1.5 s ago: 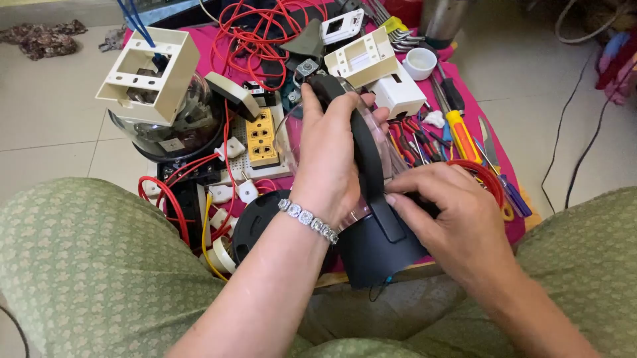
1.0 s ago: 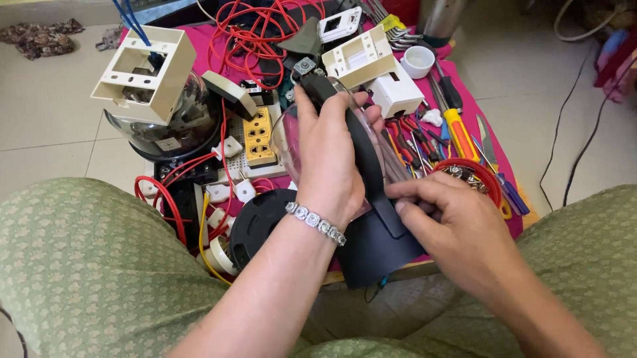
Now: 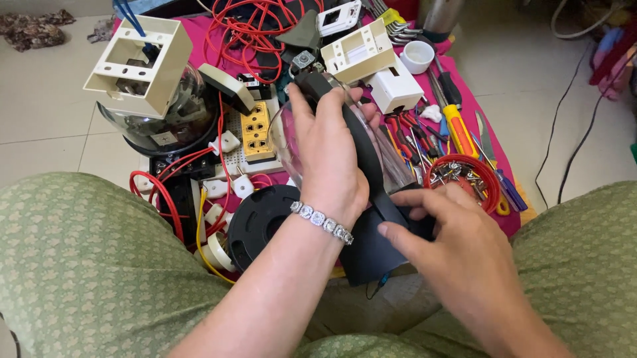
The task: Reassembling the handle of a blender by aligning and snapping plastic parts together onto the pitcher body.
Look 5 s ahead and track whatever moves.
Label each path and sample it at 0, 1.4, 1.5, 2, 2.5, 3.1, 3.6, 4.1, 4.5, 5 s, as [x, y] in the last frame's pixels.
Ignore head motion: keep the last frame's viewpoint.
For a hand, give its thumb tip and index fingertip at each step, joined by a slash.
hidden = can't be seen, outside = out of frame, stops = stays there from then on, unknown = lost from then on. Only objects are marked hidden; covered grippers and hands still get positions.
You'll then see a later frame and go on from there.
clear blender pitcher with black base: [358, 187] [356, 185] [357, 184] [348, 191] [345, 191] [337, 196] [343, 195] [355, 191] stops
black plastic blender handle: [365, 154] [364, 153] [365, 152] [355, 143] [356, 136] [329, 139] [333, 139] [347, 159] stops
left hand: [339, 96]/[294, 82] [335, 94]/[293, 79] [335, 94]/[292, 81] [340, 95]/[309, 78] [290, 103]/[297, 87] [281, 128]/[300, 84] [291, 117]/[310, 82] [297, 113]/[311, 80] [294, 115]/[314, 74] [292, 118]/[309, 77]
right hand: [389, 236]/[396, 203] [389, 230]/[398, 208] [391, 229]/[400, 206] [342, 157]/[359, 146] [343, 131]/[359, 111] [316, 147]/[339, 131] [317, 151]/[334, 122] [360, 99]/[353, 115] [337, 99]/[332, 82] [333, 78]/[325, 70]

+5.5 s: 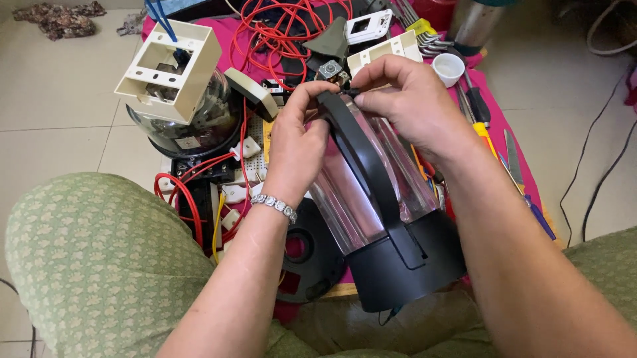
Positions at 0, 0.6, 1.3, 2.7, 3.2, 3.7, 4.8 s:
left hand: [315, 129]/[335, 91] [314, 128]/[333, 73] [318, 125]/[337, 85] [317, 128]/[344, 87] [319, 128]/[344, 91] [320, 128]/[346, 96] [318, 128]/[339, 80]
right hand: [364, 103]/[356, 87] [353, 94]/[340, 75] [462, 110]/[454, 98] [373, 116]/[359, 96] [372, 115]/[361, 99] [373, 116]/[360, 100] [359, 95]/[346, 79]

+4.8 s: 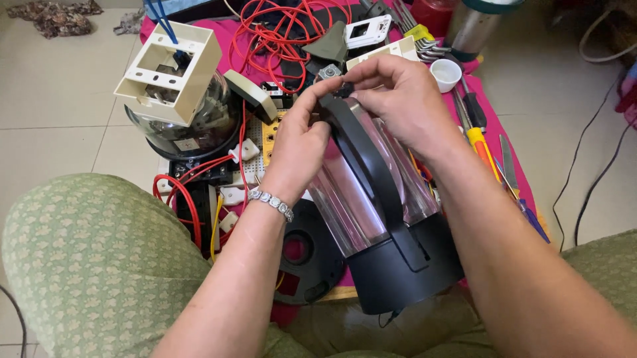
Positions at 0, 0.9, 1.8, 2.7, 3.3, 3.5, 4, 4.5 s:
clear blender pitcher with black base: [380, 205] [377, 207] [367, 212] stops
black plastic blender handle: [376, 175] [354, 177] [322, 181] stops
left hand: [319, 130]/[341, 83] [316, 125]/[318, 96] [301, 122]/[281, 97] [295, 114]/[280, 98] [304, 125]/[288, 104] [306, 123]/[289, 102] [307, 129]/[291, 99] [304, 129]/[291, 102]
right hand: [360, 98]/[348, 82] [342, 124]/[350, 100] [318, 123]/[316, 107] [303, 111]/[298, 96] [316, 105]/[309, 95] [316, 110]/[309, 102] [313, 119]/[306, 113] [315, 117]/[308, 112]

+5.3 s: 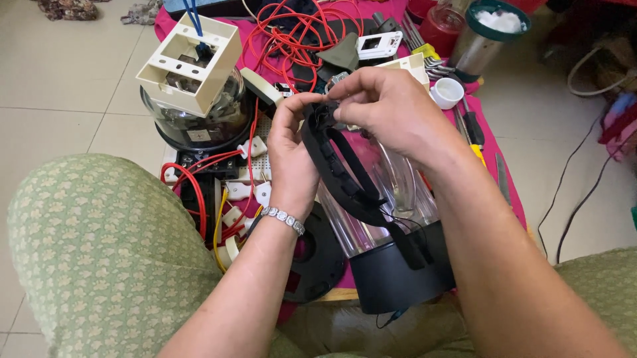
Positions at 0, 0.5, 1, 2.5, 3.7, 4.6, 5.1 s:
black plastic blender handle: [340, 181] [322, 181] [332, 181] [328, 179] [331, 180] [334, 179] [340, 181]
left hand: [331, 125]/[321, 99] [318, 113]/[319, 89] [297, 105]/[314, 85] [286, 98]/[301, 82] [304, 113]/[302, 73] [304, 115]/[304, 78] [294, 99]/[315, 78]
right hand: [345, 117]/[334, 102] [346, 110]/[336, 94] [341, 104]/[335, 94] [347, 113]/[341, 102] [347, 104]/[341, 98] [350, 104]/[343, 97] [334, 109]/[329, 108]

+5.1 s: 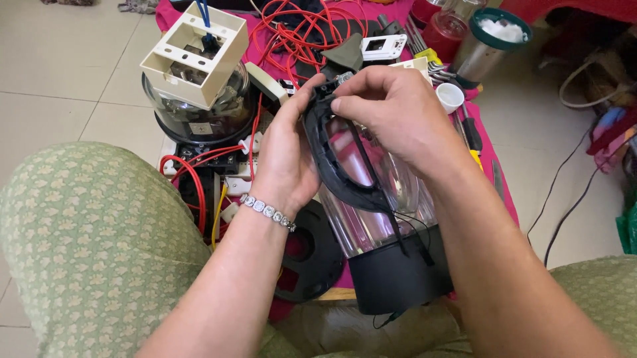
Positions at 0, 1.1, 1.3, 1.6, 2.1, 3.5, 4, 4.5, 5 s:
black plastic blender handle: [343, 179] [345, 179] [345, 179] [344, 181] [344, 179] [320, 169] [318, 165] [325, 171] [335, 175]
left hand: [302, 94]/[323, 75] [325, 99]/[326, 70] [325, 99]/[325, 71] [316, 107]/[323, 74] [320, 103]/[323, 74] [307, 115]/[308, 86] [304, 109]/[306, 82] [303, 113]/[312, 81] [303, 114]/[314, 84]
right hand: [342, 106]/[337, 105] [356, 94]/[350, 89] [352, 99]/[349, 91] [346, 99]/[346, 88] [351, 100]/[348, 90] [329, 175]/[321, 156] [319, 192]/[323, 174] [347, 206]/[355, 191] [374, 214]/[387, 188]

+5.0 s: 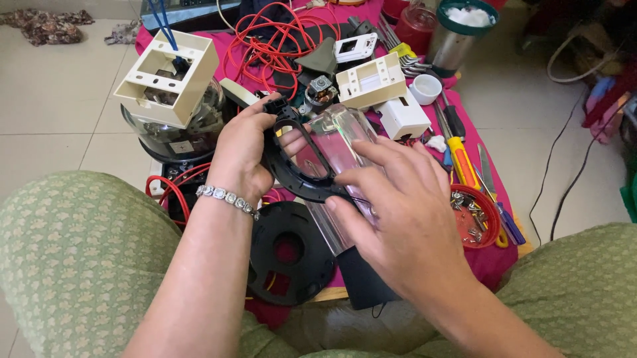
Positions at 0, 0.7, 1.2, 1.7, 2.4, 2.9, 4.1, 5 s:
black plastic blender handle: [303, 175] [310, 181] [315, 177] [321, 175] [304, 165] [312, 171] [324, 170] [330, 168]
left hand: [270, 121]/[279, 92] [282, 120]/[291, 94] [281, 116]/[295, 102] [287, 117]/[297, 106] [287, 120]/[294, 88] [298, 118]/[312, 99] [311, 107]/[332, 92] [316, 102]/[335, 95]
right hand: [334, 207]/[343, 181] [373, 198]/[371, 168] [380, 228]/[374, 204] [384, 204]/[377, 184] [296, 224]/[314, 174] [324, 209]/[326, 191] [319, 196]/[331, 189] [318, 181]/[362, 113]

